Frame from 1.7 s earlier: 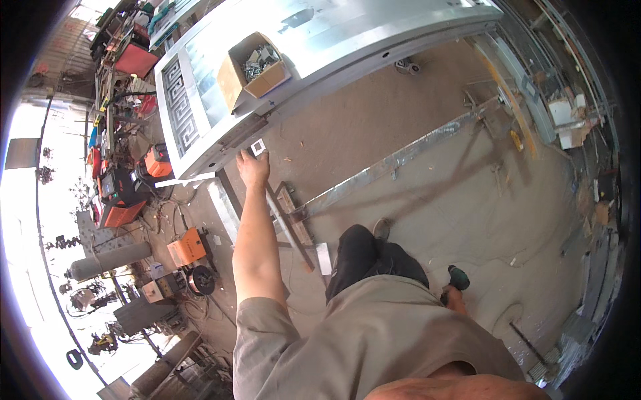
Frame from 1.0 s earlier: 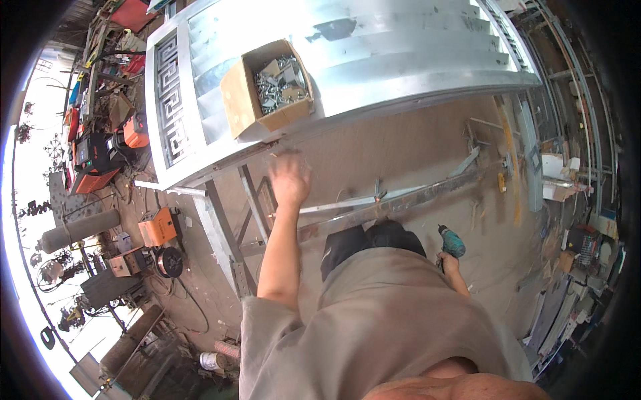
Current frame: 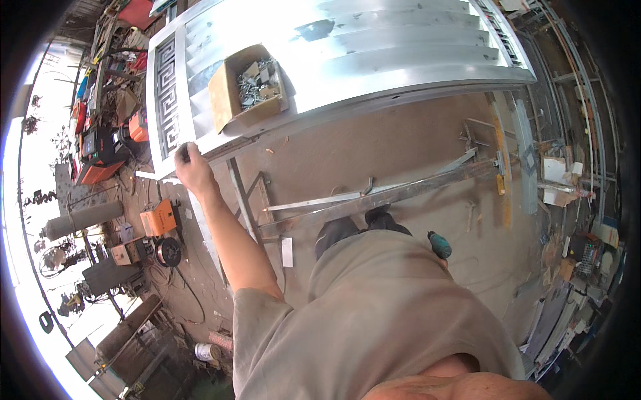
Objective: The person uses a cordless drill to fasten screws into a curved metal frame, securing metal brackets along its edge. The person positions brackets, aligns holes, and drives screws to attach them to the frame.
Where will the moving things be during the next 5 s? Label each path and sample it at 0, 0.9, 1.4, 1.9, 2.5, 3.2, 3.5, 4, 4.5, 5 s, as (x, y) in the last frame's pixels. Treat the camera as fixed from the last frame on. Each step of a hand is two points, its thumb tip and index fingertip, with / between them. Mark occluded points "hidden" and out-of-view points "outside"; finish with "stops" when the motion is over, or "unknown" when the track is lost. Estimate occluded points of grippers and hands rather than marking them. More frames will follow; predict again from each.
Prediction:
teal cordless drill: (439, 245) (429, 241) (437, 235) (437, 218) (440, 204) (457, 196) (510, 201) (541, 220) (544, 214) (546, 179)
perforated steel hinge: (219, 268) (219, 268) (219, 268) (219, 268) (221, 260) (374, 198) (506, 224) (548, 237) (547, 228) (543, 176)
left hand: (195, 141)/(193, 141) (250, 87)/(250, 88) (218, 74)/(218, 72) (213, 263)/(211, 255) (238, 266)/(222, 265) (366, 213)/(354, 194) (473, 233)/(460, 210) (517, 235)/(510, 222) (514, 215)/(507, 214) (500, 190)/(494, 184)
right hand: (428, 255)/(429, 256) (414, 259)/(415, 263) (425, 253)/(426, 253) (432, 240)/(433, 238) (435, 232)/(436, 229) (432, 221)/(435, 207) (490, 219)/(485, 204) (529, 232)/(527, 221) (531, 222)/(530, 212) (531, 183)/(528, 176)

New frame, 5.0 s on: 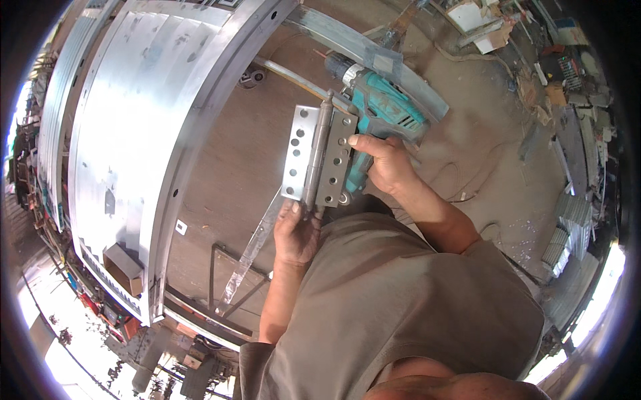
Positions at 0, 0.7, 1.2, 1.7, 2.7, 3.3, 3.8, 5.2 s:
teal cordless drill: (384, 102) (384, 59) (366, 64) stops
perforated steel hinge: (319, 156) (277, 147) (274, 143) (274, 116) (212, 55) (213, 54) (216, 58) (217, 51)
left hand: (298, 205)/(302, 187) (273, 180)/(274, 170) (268, 174)/(271, 170) (256, 142)/(255, 136) (208, 85)/(192, 86) (210, 83)/(193, 88) (210, 85)/(194, 88) (222, 58)/(216, 48)
right hand: (354, 139)/(348, 126) (390, 85)/(392, 60) (386, 79)/(377, 50) (305, 90)/(298, 67) (246, 37)/(248, 20) (241, 36)/(238, 23) (246, 34)/(241, 26) (242, 39)/(241, 29)

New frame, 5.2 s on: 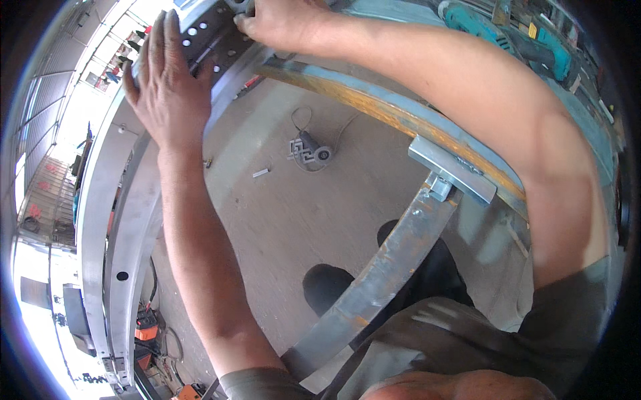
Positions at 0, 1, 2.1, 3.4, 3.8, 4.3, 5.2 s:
teal cordless drill: (481, 26) (481, 26) (481, 26) outside outside outside (442, 73)
perforated steel hinge: (208, 45) (213, 43) (207, 48) (196, 52) (198, 52) stops
small metal screw: hidden (225, 16) hidden (222, 38) (223, 36) (229, 37) hidden
left hand: (210, 53)/(175, 10) (207, 63)/(207, 50) (218, 61)/(219, 43) (219, 51)/(207, 38) (218, 54)/(211, 38) (221, 53)/(216, 40) (209, 67)/(167, 35)
right hand: (240, 16)/(244, 6) (224, 25)/(230, 23) outside (378, 32)/(356, 10) (380, 36)/(373, 17) (382, 36)/(381, 26) (401, 47)/(396, 45)

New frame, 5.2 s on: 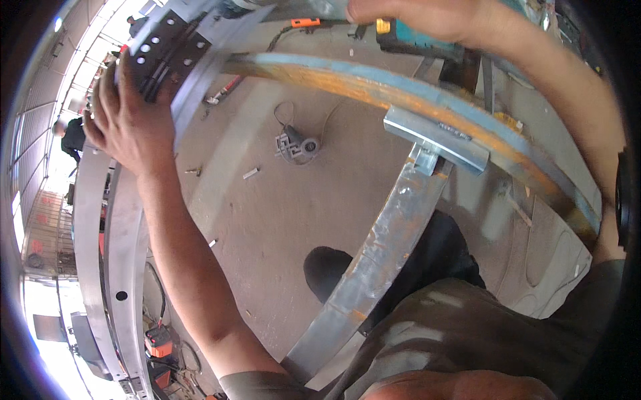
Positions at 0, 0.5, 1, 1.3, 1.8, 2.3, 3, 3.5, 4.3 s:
teal cordless drill: (413, 40) (402, 51) (401, 65) hidden hidden hidden hidden (324, 27) (291, 29)
left hand: (173, 75)/(127, 52) (164, 70)/(128, 46) (164, 67)/(114, 54) (162, 65)/(114, 56) (164, 64)/(119, 56) (163, 66)/(115, 56) (162, 63)/(116, 54) (164, 63)/(119, 54) (163, 66)/(119, 59)
right hand: (363, 20)/(358, 18) (363, 27)/(353, 25) (343, 48)/(346, 42) (335, 42)/(345, 38) (309, 44)/(274, 13) (327, 50)/(311, 32) (320, 46)/(288, 17) (313, 54)/(294, 23) (313, 60)/(278, 31)

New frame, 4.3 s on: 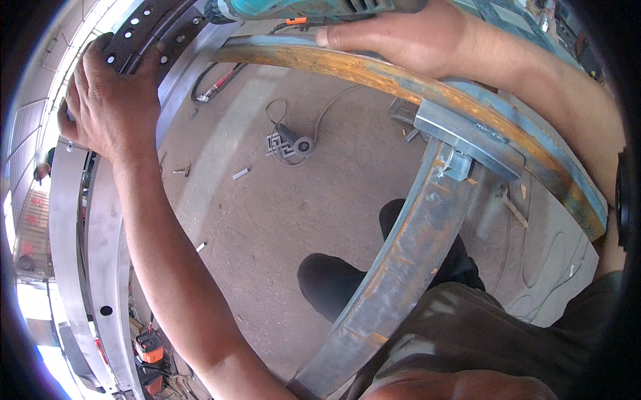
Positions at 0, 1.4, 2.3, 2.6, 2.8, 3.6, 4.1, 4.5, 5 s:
teal cordless drill: (306, 7) (310, 2) outside outside outside outside outside (310, 11) (281, 54)
perforated steel hinge: (155, 36) (161, 32) (158, 32) (158, 30) (160, 29) (158, 32) (161, 30) (161, 35) (154, 52)
small metal screw: (197, 20) (194, 14) (196, 16) (195, 16) (195, 17) (195, 17) (192, 19) (193, 15) outside
left hand: (151, 51)/(104, 42) (158, 51)/(109, 42) (153, 46)/(101, 45) (155, 44)/(106, 40) (154, 45)/(107, 42) (154, 44)/(101, 45) (152, 45)/(104, 44) (153, 53)/(104, 44) (150, 67)/(101, 66)
right hand: (329, 43)/(289, 9) (328, 43)/(320, 19) (328, 42)/(300, 9) (329, 40)/(316, 29) (329, 42)/(318, 24) (326, 42)/(312, 14) (331, 44)/(315, 21) (325, 47)/(317, 21) (324, 55)/(322, 39)

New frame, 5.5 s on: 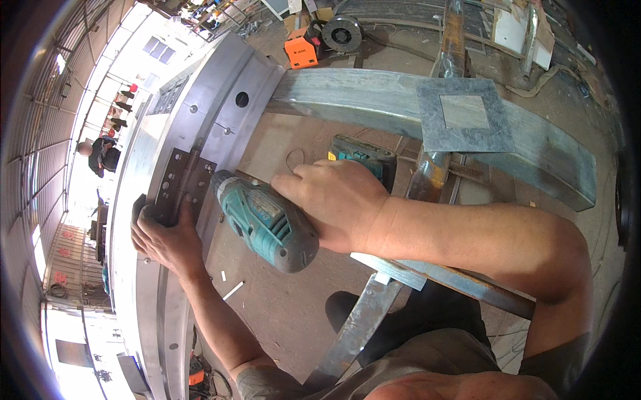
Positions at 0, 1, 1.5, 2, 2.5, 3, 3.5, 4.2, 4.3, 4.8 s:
teal cordless drill: (264, 220) (270, 219) (278, 202) (282, 193) stops
small metal screw: (208, 169) (206, 170) (204, 186) (203, 187) (203, 187) (203, 185) (202, 185) (201, 187) stops
left hand: (185, 198)/(147, 205) (188, 196)/(150, 199) (184, 192)/(145, 193) (183, 189)/(142, 189) (182, 188)/(143, 189) stops
right hand: (299, 221)/(292, 192) (300, 216)/(295, 191) (290, 211)/(284, 188) (298, 203)/(274, 182) (295, 207)/(279, 183) (298, 205)/(281, 185) (298, 204)/(288, 189) (297, 208)/(289, 192) (296, 210)/(286, 193) (291, 215)/(280, 190)

